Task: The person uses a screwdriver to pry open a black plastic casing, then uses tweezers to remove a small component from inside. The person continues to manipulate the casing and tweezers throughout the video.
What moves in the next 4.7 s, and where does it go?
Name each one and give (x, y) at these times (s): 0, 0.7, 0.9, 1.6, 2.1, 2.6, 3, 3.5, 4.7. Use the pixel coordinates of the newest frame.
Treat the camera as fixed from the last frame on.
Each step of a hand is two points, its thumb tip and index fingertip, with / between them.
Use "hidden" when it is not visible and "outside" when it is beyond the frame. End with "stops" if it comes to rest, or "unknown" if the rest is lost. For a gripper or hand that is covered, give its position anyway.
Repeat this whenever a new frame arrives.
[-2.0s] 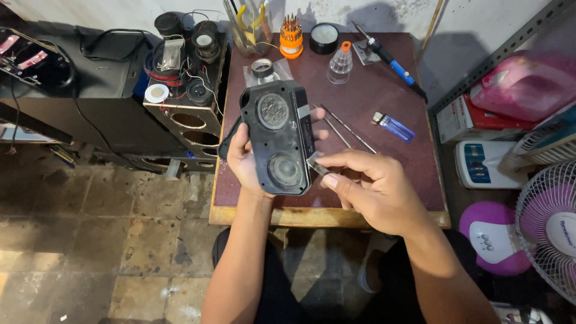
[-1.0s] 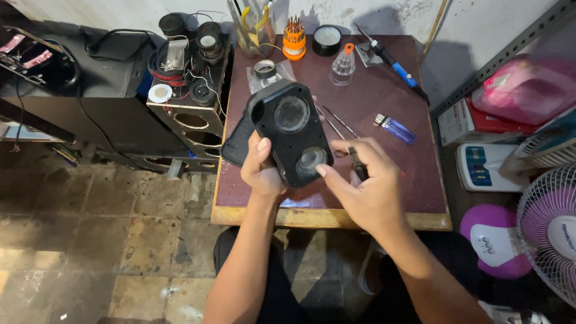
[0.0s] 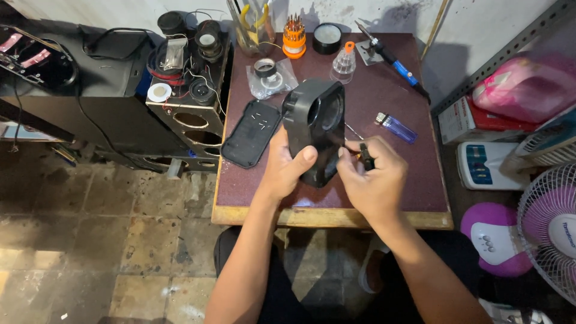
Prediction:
black plastic speaker casing: (315, 131) (316, 134) (318, 135) (319, 122) (314, 121) (306, 121) (309, 121) (306, 122) (297, 124)
small metal pry tool: (363, 156) (364, 157) (367, 157) (364, 156) (350, 160) (339, 156) (354, 152) (346, 141) (335, 146)
left hand: (320, 146)/(317, 125) (318, 143)/(316, 129) (315, 139)/(320, 127) (347, 151)/(300, 109) (343, 143)/(278, 103) (326, 145)/(271, 103) (333, 145)/(270, 98) (335, 145)/(266, 98) (325, 141)/(252, 100)
right hand: (348, 149)/(350, 148) (348, 157)/(350, 150) (350, 160)/(350, 155) (357, 145)/(361, 154) (348, 145)/(349, 159) (333, 158)/(338, 150) (363, 151)/(356, 116) (346, 139)/(340, 121) (326, 136)/(328, 134)

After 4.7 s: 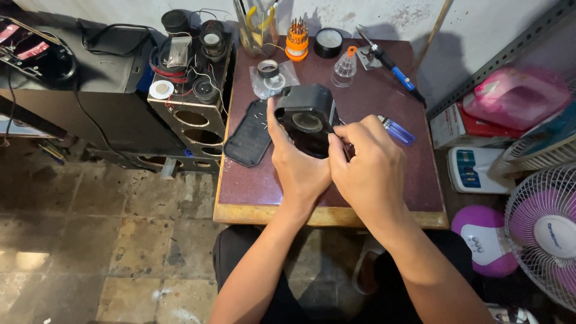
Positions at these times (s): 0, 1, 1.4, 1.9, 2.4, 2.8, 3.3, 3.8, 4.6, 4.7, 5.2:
small metal pry tool: (343, 144) (342, 133) (341, 129) (345, 133) (344, 131) (352, 140) (347, 142) (347, 142) (349, 132) (348, 128) (350, 133)
left hand: (332, 139)/(263, 97) (332, 134)/(268, 100) (336, 142)/(271, 99) (338, 143)/(278, 96) (337, 136)/(281, 96) stops
right hand: (334, 134)/(336, 132) (332, 129)/(333, 127) (338, 129)/(335, 124) (341, 130)/(338, 129) (342, 128)/(341, 126) (349, 140)/(342, 125) (343, 132)/(340, 121) (342, 133)/(340, 122) (345, 129)/(343, 120) (347, 127)/(341, 118) (349, 127)/(347, 120)

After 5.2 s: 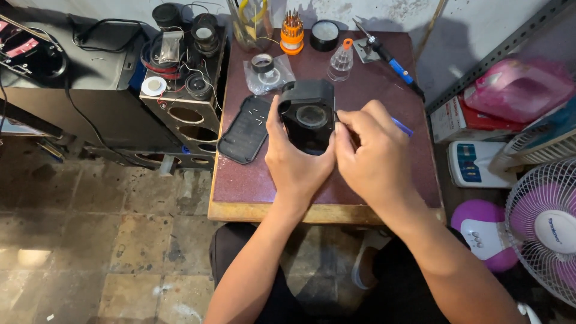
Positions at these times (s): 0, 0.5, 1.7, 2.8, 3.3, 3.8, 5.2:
small metal pry tool: (344, 130) (341, 130) (345, 124) (350, 122) hidden hidden (345, 117)
left hand: (334, 133)/(274, 96) (333, 135)/(274, 100) (334, 132)/(280, 92) (336, 133)/(296, 106) stops
right hand: (343, 123)/(340, 116) (346, 120)/(338, 111) (346, 119)/(342, 123) (354, 118)/(348, 112) (347, 119)/(346, 118) stops

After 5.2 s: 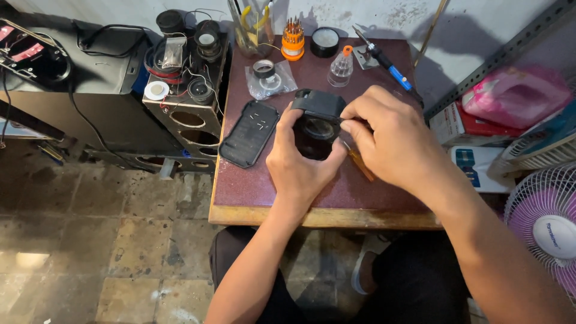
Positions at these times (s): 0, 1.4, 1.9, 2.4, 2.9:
black plastic speaker casing: (317, 123) (318, 126) (318, 124) (277, 113) (269, 113)
left hand: (337, 138)/(300, 114) (338, 142)/(302, 110) (337, 141)/(299, 110) (254, 110)/(244, 109) (236, 114)/(244, 114)
right hand: (348, 122)/(346, 121) (348, 121)/(344, 121) (351, 119)/(345, 116) (352, 130)/(348, 125) (332, 124)/(331, 113)

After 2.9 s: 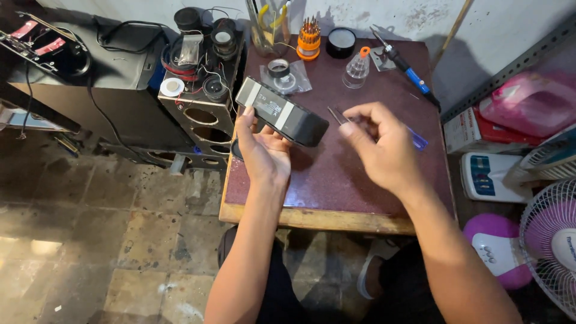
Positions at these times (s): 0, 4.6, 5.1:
black plastic speaker casing: (283, 112) (307, 121) (291, 122)
small metal pry tool: (355, 121) hidden (330, 137)
left hand: (250, 112)/(258, 113) (269, 136)/(247, 110) (265, 132)/(257, 124)
right hand: (347, 125)/(347, 115) (315, 148)/(326, 144) (308, 147)/(318, 141)

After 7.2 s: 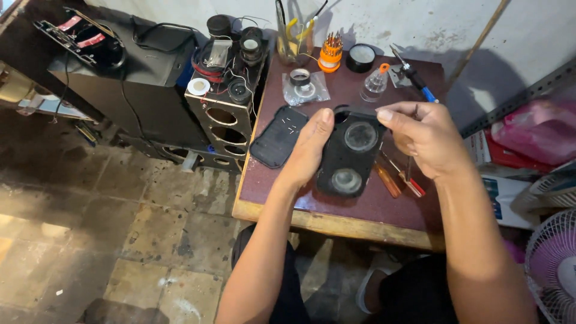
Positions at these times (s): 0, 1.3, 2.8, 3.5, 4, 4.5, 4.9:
black plastic speaker casing: (351, 153) (361, 161) (359, 158) (354, 154) (354, 150) (362, 176) (360, 177)
small metal pry tool: (409, 162) hidden (426, 147) (415, 150) (417, 159) (418, 169) (420, 177)
left hand: (331, 114)/(344, 119) (343, 129)/(367, 140) (354, 138)/(371, 125) (354, 136)/(361, 133) (353, 131)/(354, 138) (358, 176)/(353, 172) (361, 193)/(362, 170)
right hand: (380, 117)/(375, 110) (420, 139)/(399, 130) (411, 139)/(387, 131) (398, 134)/(382, 133) (393, 131)/(379, 131) (404, 166)/(391, 159) (401, 172)/(385, 162)

